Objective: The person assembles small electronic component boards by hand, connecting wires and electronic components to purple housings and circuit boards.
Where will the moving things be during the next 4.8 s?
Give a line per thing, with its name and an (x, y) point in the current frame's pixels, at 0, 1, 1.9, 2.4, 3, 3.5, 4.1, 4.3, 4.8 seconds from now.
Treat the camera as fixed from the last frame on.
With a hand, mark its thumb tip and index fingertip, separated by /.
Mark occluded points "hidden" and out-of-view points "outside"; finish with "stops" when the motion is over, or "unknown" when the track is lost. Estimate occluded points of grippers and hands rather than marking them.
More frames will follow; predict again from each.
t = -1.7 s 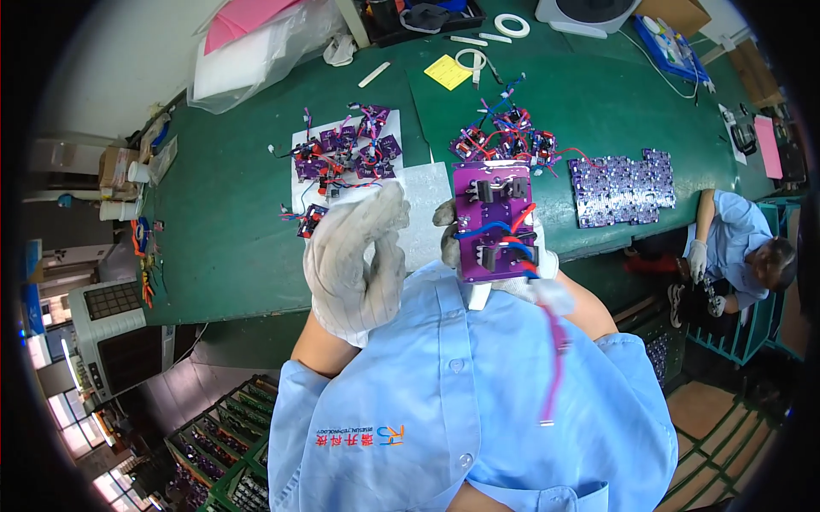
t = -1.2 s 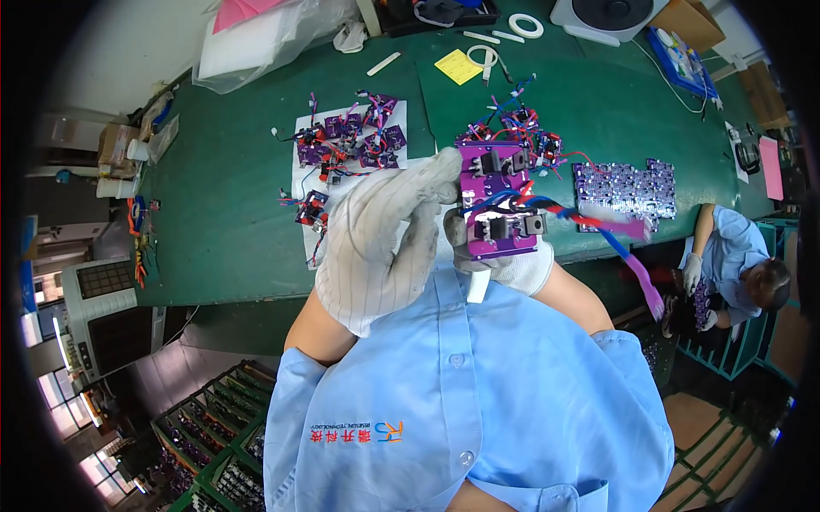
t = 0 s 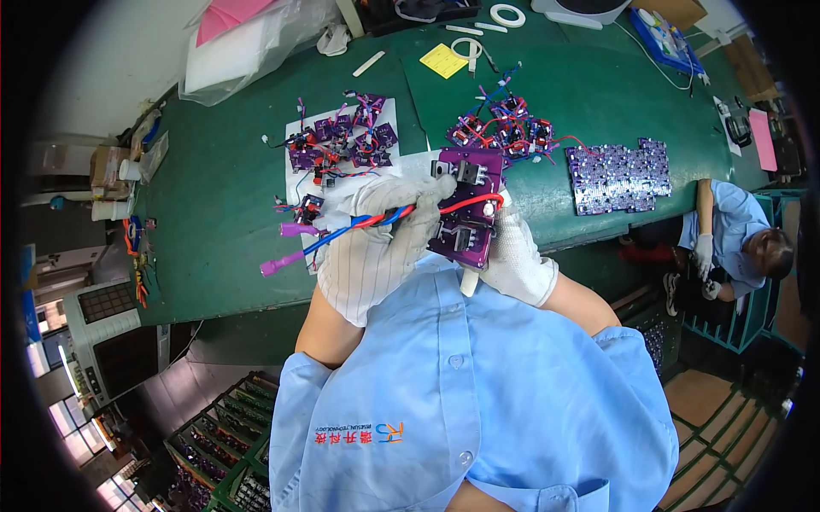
purple circuit board assembly with wires: (466, 206) (406, 213) (415, 236) (432, 226) (436, 243) (460, 209) (453, 221) (452, 220) (459, 203)
left hand: (434, 213)/(436, 190) (397, 175)/(401, 188) (377, 193)/(370, 206) (413, 184)/(452, 184) (405, 172)/(441, 181) (357, 176)/(396, 153) (397, 243)/(406, 229) (407, 233)/(417, 220) (443, 217)/(440, 210)
right hand: (503, 184)/(452, 184) (445, 225)/(415, 190) (439, 215)/(436, 213) (464, 186)/(462, 179) (445, 183)/(442, 164) (470, 198)/(436, 173) (483, 190)/(431, 183) (470, 181)/(429, 182) (475, 177)/(443, 173)

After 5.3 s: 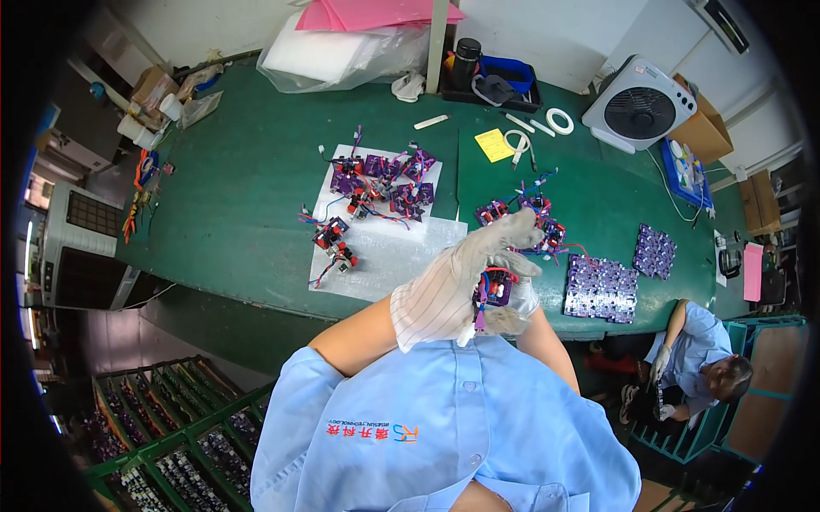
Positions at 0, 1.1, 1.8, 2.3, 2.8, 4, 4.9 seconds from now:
purple circuit board assembly with wires: (495, 287) (474, 286) (467, 290) (477, 252) (477, 246) (498, 280) (469, 284)
white-handled scraper knife: hidden hidden hidden hidden (523, 278) (526, 315) (500, 304)
left hand: (522, 314)/(526, 231) (440, 283)/(442, 269) (428, 273)/(437, 258) (475, 283)/(464, 236) (440, 254)/(438, 233) (447, 283)/(456, 271) (463, 269)/(474, 238)
right hand: (508, 262)/(478, 249) (497, 276)/(502, 249) (494, 280)/(496, 266) (482, 288)/(494, 252) (518, 247)/(499, 239) (607, 292)/(521, 252) (559, 281)/(480, 256)

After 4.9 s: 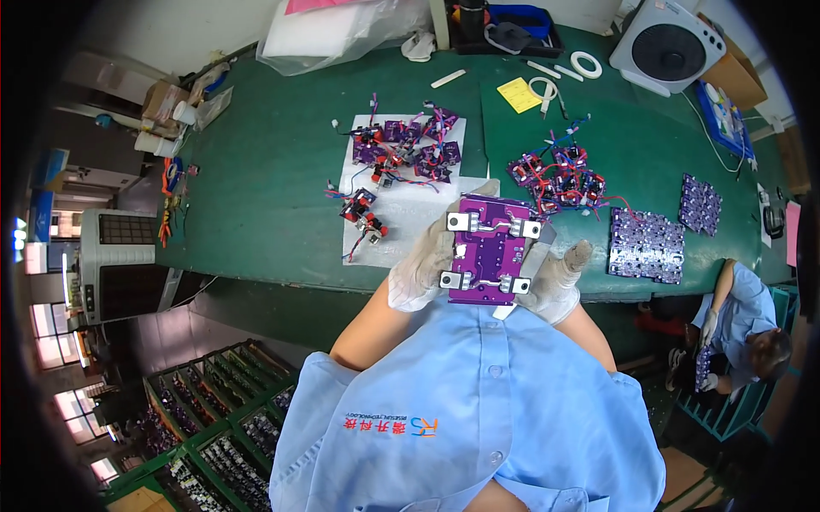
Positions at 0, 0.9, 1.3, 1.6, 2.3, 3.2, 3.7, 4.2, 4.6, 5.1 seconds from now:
purple circuit board assembly with wires: (489, 251) (454, 200) (422, 210) (407, 215) (363, 221) (456, 263) (446, 263) (471, 292) (472, 295) (468, 305)
white-handled scraper knife: (527, 271) (526, 273) (511, 261) (506, 266) (538, 275) (524, 263) (521, 259) (493, 261) (499, 263) (499, 269)
left hand: (476, 236)/(493, 198) (433, 232)/(427, 180) (457, 249)/(423, 206) (439, 241)/(399, 203) (323, 223)/(351, 202) (409, 223)/(458, 225) (419, 199)/(454, 217) (476, 273)/(501, 249) (488, 293)/(499, 249) (456, 327)/(480, 251)
right hand: (592, 244)/(503, 218) (537, 239)/(506, 240) (493, 277)/(502, 216) (493, 274)/(500, 229) (588, 240)/(549, 278) (536, 239)/(512, 203) (518, 255)/(518, 211) (494, 278)/(475, 227) (505, 278)/(482, 222) (510, 279)/(478, 228)

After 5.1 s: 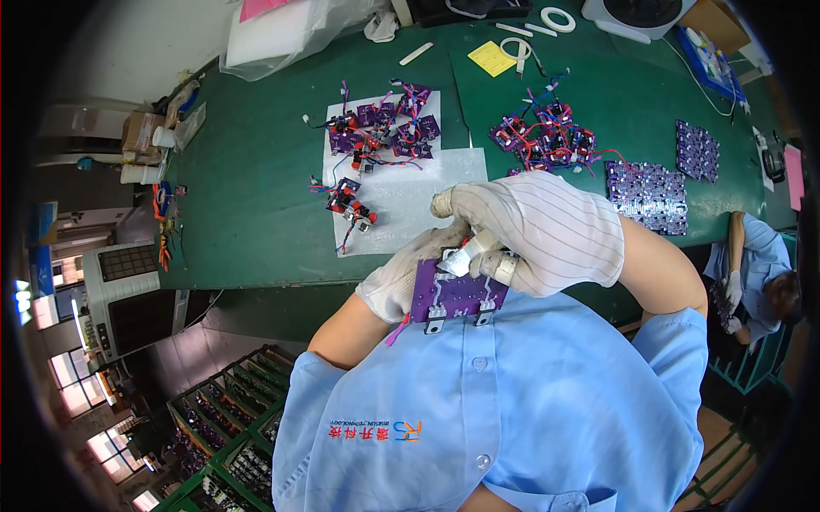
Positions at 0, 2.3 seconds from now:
purple circuit board assembly with wires: (459, 285) (446, 266)
white-handled scraper knife: (479, 246) (471, 160)
left hand: (449, 311)/(465, 226) (430, 219)/(446, 221)
right hand: (494, 255)/(449, 204) (474, 184)/(448, 144)

